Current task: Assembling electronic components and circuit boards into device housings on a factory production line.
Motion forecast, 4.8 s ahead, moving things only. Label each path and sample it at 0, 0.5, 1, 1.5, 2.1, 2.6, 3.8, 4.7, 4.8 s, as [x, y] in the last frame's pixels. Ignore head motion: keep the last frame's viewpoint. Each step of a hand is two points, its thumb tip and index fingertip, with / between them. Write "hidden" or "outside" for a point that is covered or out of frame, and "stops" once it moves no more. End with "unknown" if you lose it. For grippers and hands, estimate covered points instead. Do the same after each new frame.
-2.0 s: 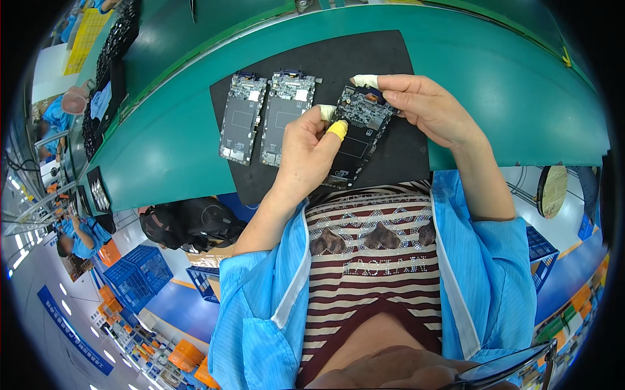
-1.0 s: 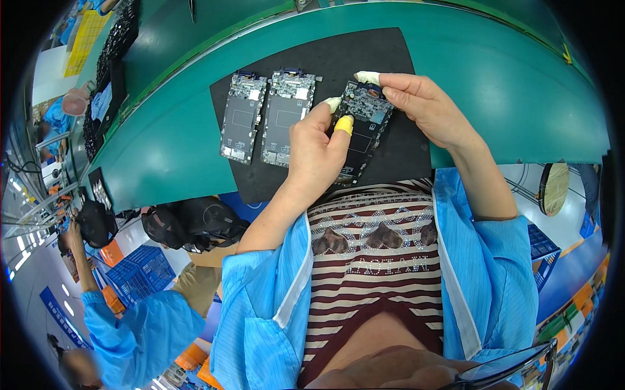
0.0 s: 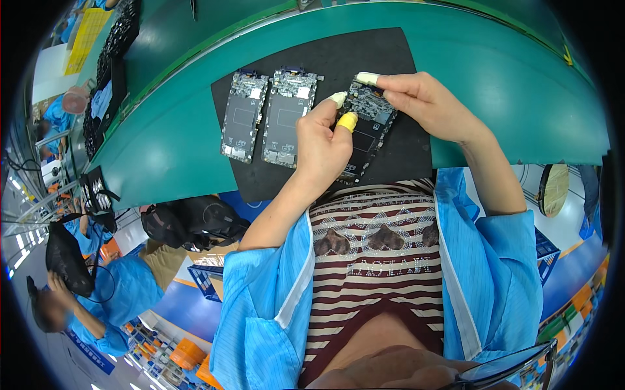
phone frame with circuit board: [362, 130] [360, 125] [368, 122] [368, 120] [371, 124] [377, 122] [369, 123] stops
left hand: [347, 118]/[347, 119] [344, 110]/[351, 101] [350, 109]/[358, 101] [359, 113]/[363, 99] [360, 119]/[360, 118] [370, 130]/[363, 128] [361, 123]/[360, 118] [355, 120]/[360, 114] [356, 118]/[362, 106]
right hand: [386, 95]/[368, 84] [417, 70]/[399, 57] [410, 88]/[399, 83] stops

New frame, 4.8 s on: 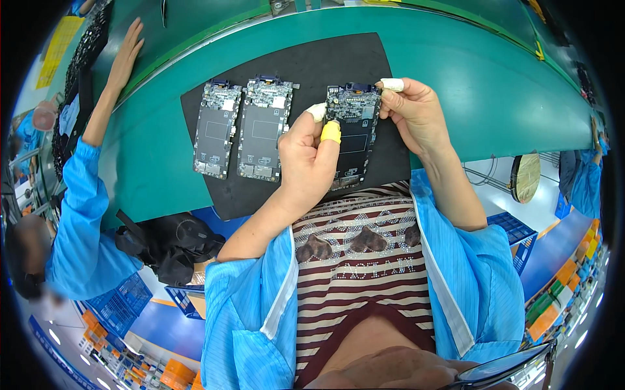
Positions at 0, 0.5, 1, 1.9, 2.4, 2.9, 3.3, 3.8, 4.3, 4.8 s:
phone frame with circuit board: [264, 129] [264, 129] [264, 129] [301, 124] [307, 140] [317, 142] [320, 141] [326, 140] stops
left hand: [334, 127]/[339, 115] [336, 131]/[338, 126] [331, 129]/[314, 107] [295, 132]/[260, 93] [287, 138]/[283, 108] [298, 141]/[295, 112] [304, 143]/[299, 112] [311, 146]/[304, 117] [317, 150]/[309, 119] [315, 149]/[309, 118]
right hand: [383, 93]/[377, 86] [384, 92]/[378, 85] [400, 84]/[393, 74] [362, 104]/[354, 92] [369, 90]/[359, 85] [365, 96]/[355, 91] [365, 95]/[357, 86] [367, 92]/[362, 85] stops

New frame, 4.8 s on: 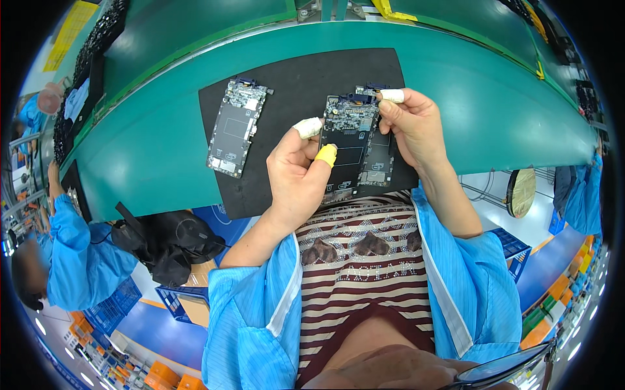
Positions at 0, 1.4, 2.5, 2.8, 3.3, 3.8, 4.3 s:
phone frame with circuit board: [345, 145] [310, 151] stops
phone frame with circuit board: [236, 127] [240, 119] [272, 146] [281, 144] [289, 143] [297, 144] [299, 145]
left hand: [332, 152]/[329, 123] [250, 133]/[215, 105] [260, 147]/[254, 134] [269, 149]/[263, 138] [279, 151]/[271, 145] [288, 157]/[278, 149] [291, 159]/[281, 151]
right hand: [382, 104]/[378, 96] [384, 97]/[374, 82] [318, 98]/[308, 92] [321, 93]/[313, 87] [323, 91]/[317, 83] [329, 92]/[325, 83] [330, 90]/[324, 83]

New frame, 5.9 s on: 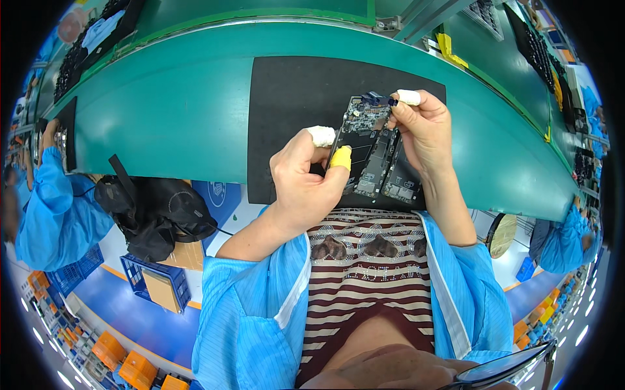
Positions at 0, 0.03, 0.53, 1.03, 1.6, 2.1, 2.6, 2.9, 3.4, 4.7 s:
right hand: [398, 105]/[397, 98] [398, 105]/[397, 98] [399, 109]/[397, 99] [397, 108]/[391, 96] [400, 109]/[394, 96] [400, 109]/[397, 99] [398, 112]/[396, 101] [396, 112]/[393, 101] [392, 111]/[390, 105] [405, 116]/[402, 106]

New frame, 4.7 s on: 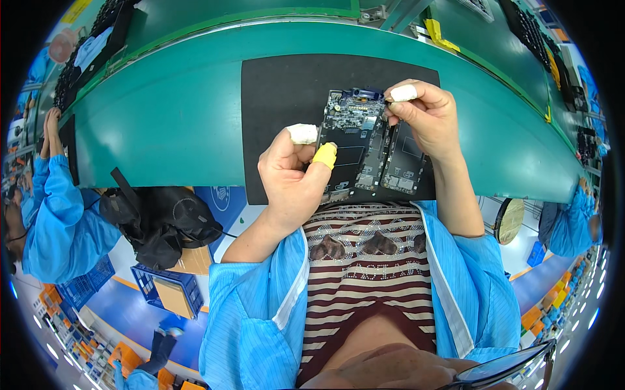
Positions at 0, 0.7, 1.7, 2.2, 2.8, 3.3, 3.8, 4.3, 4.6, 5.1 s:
right hand: [392, 105]/[388, 95] [392, 101]/[386, 90] [388, 103]/[384, 92] [373, 99]/[370, 90] [383, 99]/[378, 89] stops

